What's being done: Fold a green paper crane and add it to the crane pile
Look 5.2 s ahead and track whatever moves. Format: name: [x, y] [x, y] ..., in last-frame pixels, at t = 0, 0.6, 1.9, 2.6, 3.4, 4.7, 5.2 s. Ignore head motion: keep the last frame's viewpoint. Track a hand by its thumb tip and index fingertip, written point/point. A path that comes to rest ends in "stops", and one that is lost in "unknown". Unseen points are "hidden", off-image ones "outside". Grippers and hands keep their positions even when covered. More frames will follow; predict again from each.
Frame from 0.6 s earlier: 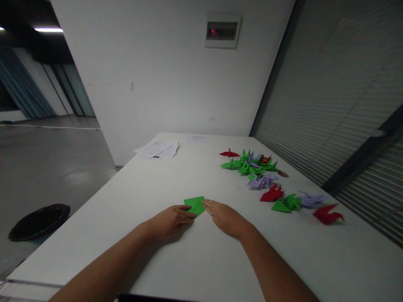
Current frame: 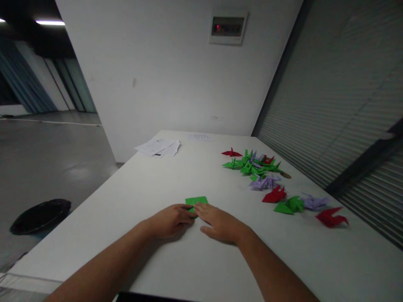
green origami paper: [196, 204] [196, 204] [199, 210] [199, 217] [198, 217] [199, 218] [202, 216]
left hand: [188, 225]/[196, 233] [188, 222]/[196, 222] [190, 223]/[195, 212] [191, 228]/[196, 217] [191, 223]/[197, 217] [190, 221]/[199, 209] unknown
right hand: [203, 229]/[192, 210] [206, 226]/[200, 205] [208, 206]/[208, 202] [204, 214]/[197, 212] [200, 219]/[195, 218] [208, 231]/[202, 234] [212, 225]/[209, 229]

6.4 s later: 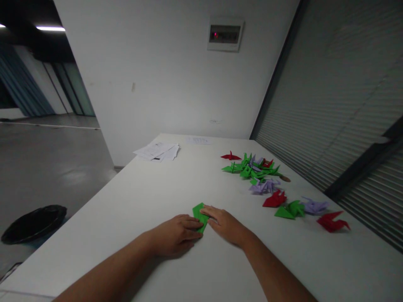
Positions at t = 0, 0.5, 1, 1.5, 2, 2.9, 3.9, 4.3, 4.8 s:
green origami paper: [201, 216] [202, 217] [201, 216] [201, 218] [197, 221] [199, 224] stops
left hand: [194, 245]/[207, 239] [193, 248]/[205, 241] [193, 246]/[206, 238] [191, 218]/[194, 209] [196, 219]/[194, 209] [191, 223]/[191, 218] [196, 238]/[202, 231] [190, 233]/[202, 225] [187, 229]/[198, 218]
right hand: [209, 221]/[199, 211] [209, 217]/[205, 211] [205, 217]/[200, 209] [204, 216]/[204, 211] [201, 219]/[203, 214] [210, 221]/[205, 219] [205, 239]/[200, 229] [208, 229]/[203, 229] [212, 227]/[205, 225]

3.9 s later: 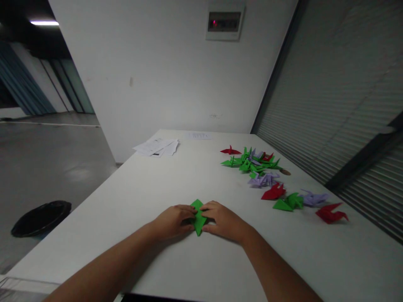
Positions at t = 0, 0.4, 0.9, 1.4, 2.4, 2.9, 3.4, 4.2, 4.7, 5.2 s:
left hand: [194, 229]/[199, 223] [188, 225]/[200, 217] [186, 221]/[196, 211] [183, 213]/[193, 202] [185, 215]/[191, 208] [186, 216]/[191, 211] [188, 216]/[191, 210] [187, 215]/[192, 206] [199, 235]/[207, 229] [197, 241]/[205, 236]
right hand: [203, 230]/[198, 221] [206, 221]/[200, 221] [210, 219]/[203, 217] [208, 214]/[198, 206] [208, 213]/[203, 210] [205, 206]/[199, 203] [204, 221]/[201, 214] [203, 220]/[203, 219] [208, 214]/[209, 213] [206, 211]/[209, 212]

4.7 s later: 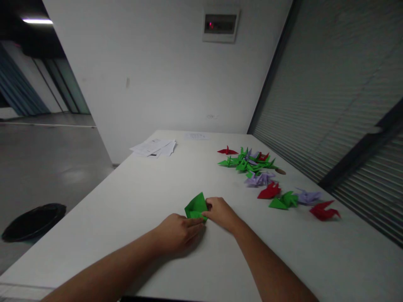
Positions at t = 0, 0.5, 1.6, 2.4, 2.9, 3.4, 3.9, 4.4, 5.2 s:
green origami paper: [196, 211] [198, 213] [200, 213] [199, 213] [197, 215] [199, 216] [199, 216] [200, 216] [206, 218]
left hand: [196, 235]/[205, 228] [195, 240]/[202, 235] [196, 241]/[206, 237] [193, 230]/[194, 231] [183, 212]/[193, 213] [186, 214]/[194, 214] [189, 221]/[199, 224] [193, 232]/[202, 229] [195, 243]/[207, 230]
right hand: [205, 213]/[206, 212] [203, 210]/[207, 211] [203, 200]/[205, 205] [206, 215]/[208, 215] [206, 215]/[208, 214] [205, 215]/[207, 215] [205, 214]/[208, 214] [205, 213]/[208, 212] [202, 200]/[205, 192]

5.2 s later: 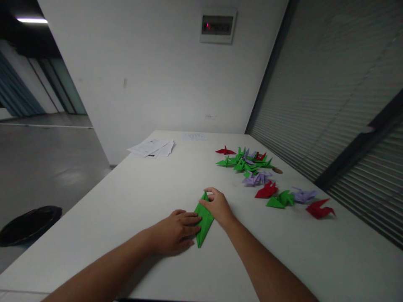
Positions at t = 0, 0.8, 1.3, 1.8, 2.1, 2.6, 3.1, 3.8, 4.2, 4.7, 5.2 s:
green origami paper: [203, 219] [204, 221] [201, 215] [200, 220] [200, 217] [199, 219] [200, 216] [198, 211] [196, 209] [189, 209] [193, 205]
left hand: [193, 244]/[205, 231] [193, 244]/[205, 238] [191, 241]/[199, 231] [191, 242]/[204, 224] [192, 245]/[204, 231] [193, 246]/[205, 230] [192, 246]/[203, 234] [191, 246]/[203, 230] [191, 227]/[197, 216] [188, 206]/[185, 204] [188, 208]/[189, 203]
right hand: [200, 201]/[203, 193] [204, 194]/[207, 188] [205, 210]/[196, 199] [201, 212]/[193, 203] [201, 209]/[196, 198] [197, 226]/[192, 206] [204, 206]/[201, 194] [206, 210]/[203, 192] [203, 205]/[204, 191] [196, 204]/[199, 192] [195, 203]/[200, 207]

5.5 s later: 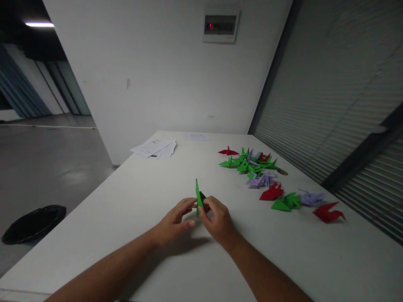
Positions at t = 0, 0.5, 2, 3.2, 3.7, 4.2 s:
green origami paper: [200, 200] [189, 204] [198, 220] stops
left hand: [195, 223]/[200, 201] [191, 208]/[194, 207] [193, 225]/[198, 228] [193, 232]/[193, 228] [192, 234]/[192, 227] [187, 228]/[191, 226]
right hand: [200, 208]/[200, 209] [196, 223]/[193, 224] [202, 220]/[195, 216] [208, 242]/[200, 220] [207, 232]/[203, 226] [209, 227]/[204, 226]

